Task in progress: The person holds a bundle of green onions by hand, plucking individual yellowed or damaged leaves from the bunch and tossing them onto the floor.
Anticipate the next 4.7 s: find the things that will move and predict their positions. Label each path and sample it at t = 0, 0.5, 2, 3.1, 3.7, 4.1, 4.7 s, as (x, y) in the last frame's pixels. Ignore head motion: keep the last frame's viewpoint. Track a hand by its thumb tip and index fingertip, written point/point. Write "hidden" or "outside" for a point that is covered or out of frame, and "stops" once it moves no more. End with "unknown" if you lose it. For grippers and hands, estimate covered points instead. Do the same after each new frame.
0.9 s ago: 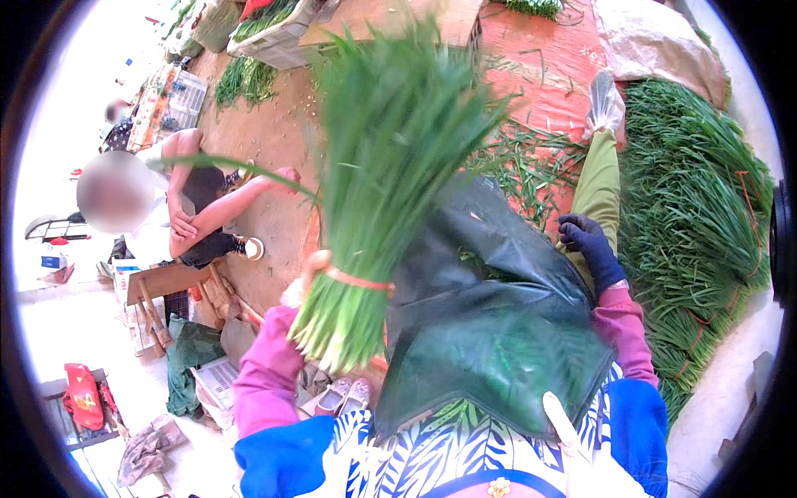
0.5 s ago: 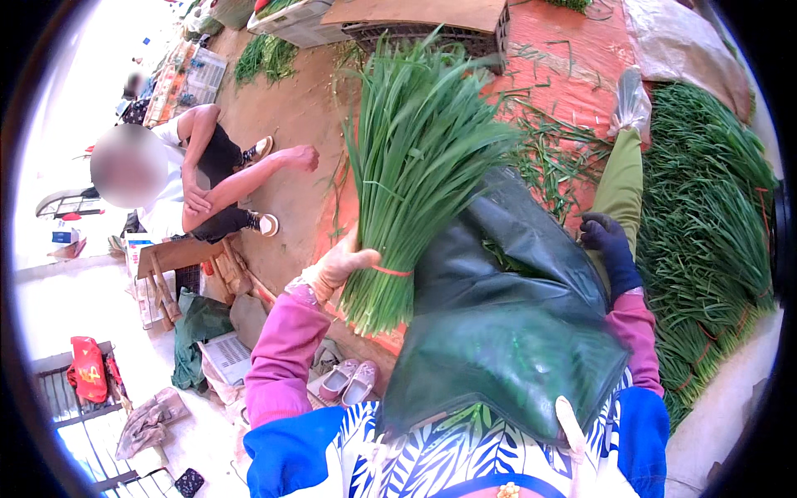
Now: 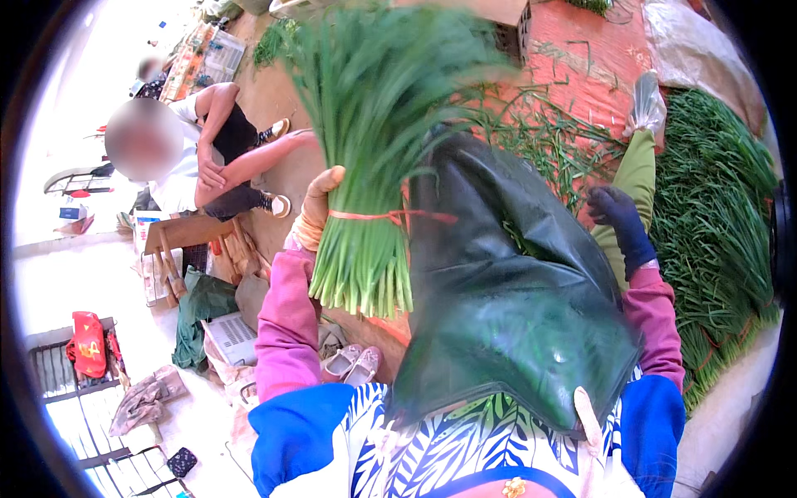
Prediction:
tied bundle of green onions: (370, 152) (336, 143) (424, 189) (440, 185) (439, 190) (454, 205) (465, 207)
left hand: (335, 172)/(372, 162) (337, 177)/(366, 158) (399, 213)/(400, 200) (421, 237)/(404, 193) (410, 241)/(393, 198) (414, 260)/(400, 207) (419, 261)/(408, 212)
right hand: (596, 191)/(587, 187) (455, 188)/(445, 140) (534, 229)/(534, 229) (480, 283)/(465, 271) (537, 192)/(537, 179) (585, 117)/(574, 119) (537, 52)/(522, 65)

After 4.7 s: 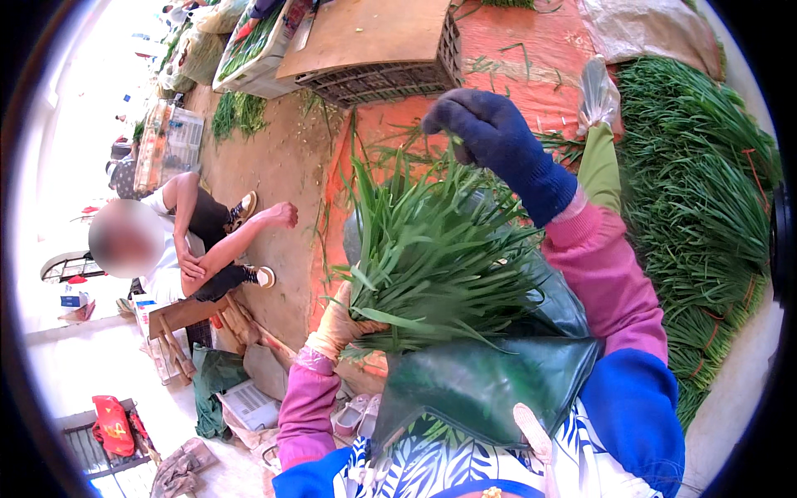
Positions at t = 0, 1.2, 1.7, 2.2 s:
tied bundle of green onions: (423, 261) (413, 268) (406, 268) (412, 278)
left hand: (388, 323)/(370, 278) (378, 327)/(363, 278) (365, 307)/(363, 281) (373, 331)/(365, 301)
right hand: (437, 108)/(429, 124) (496, 116)/(479, 138) (479, 273)/(490, 259) (486, 214)/(480, 197)

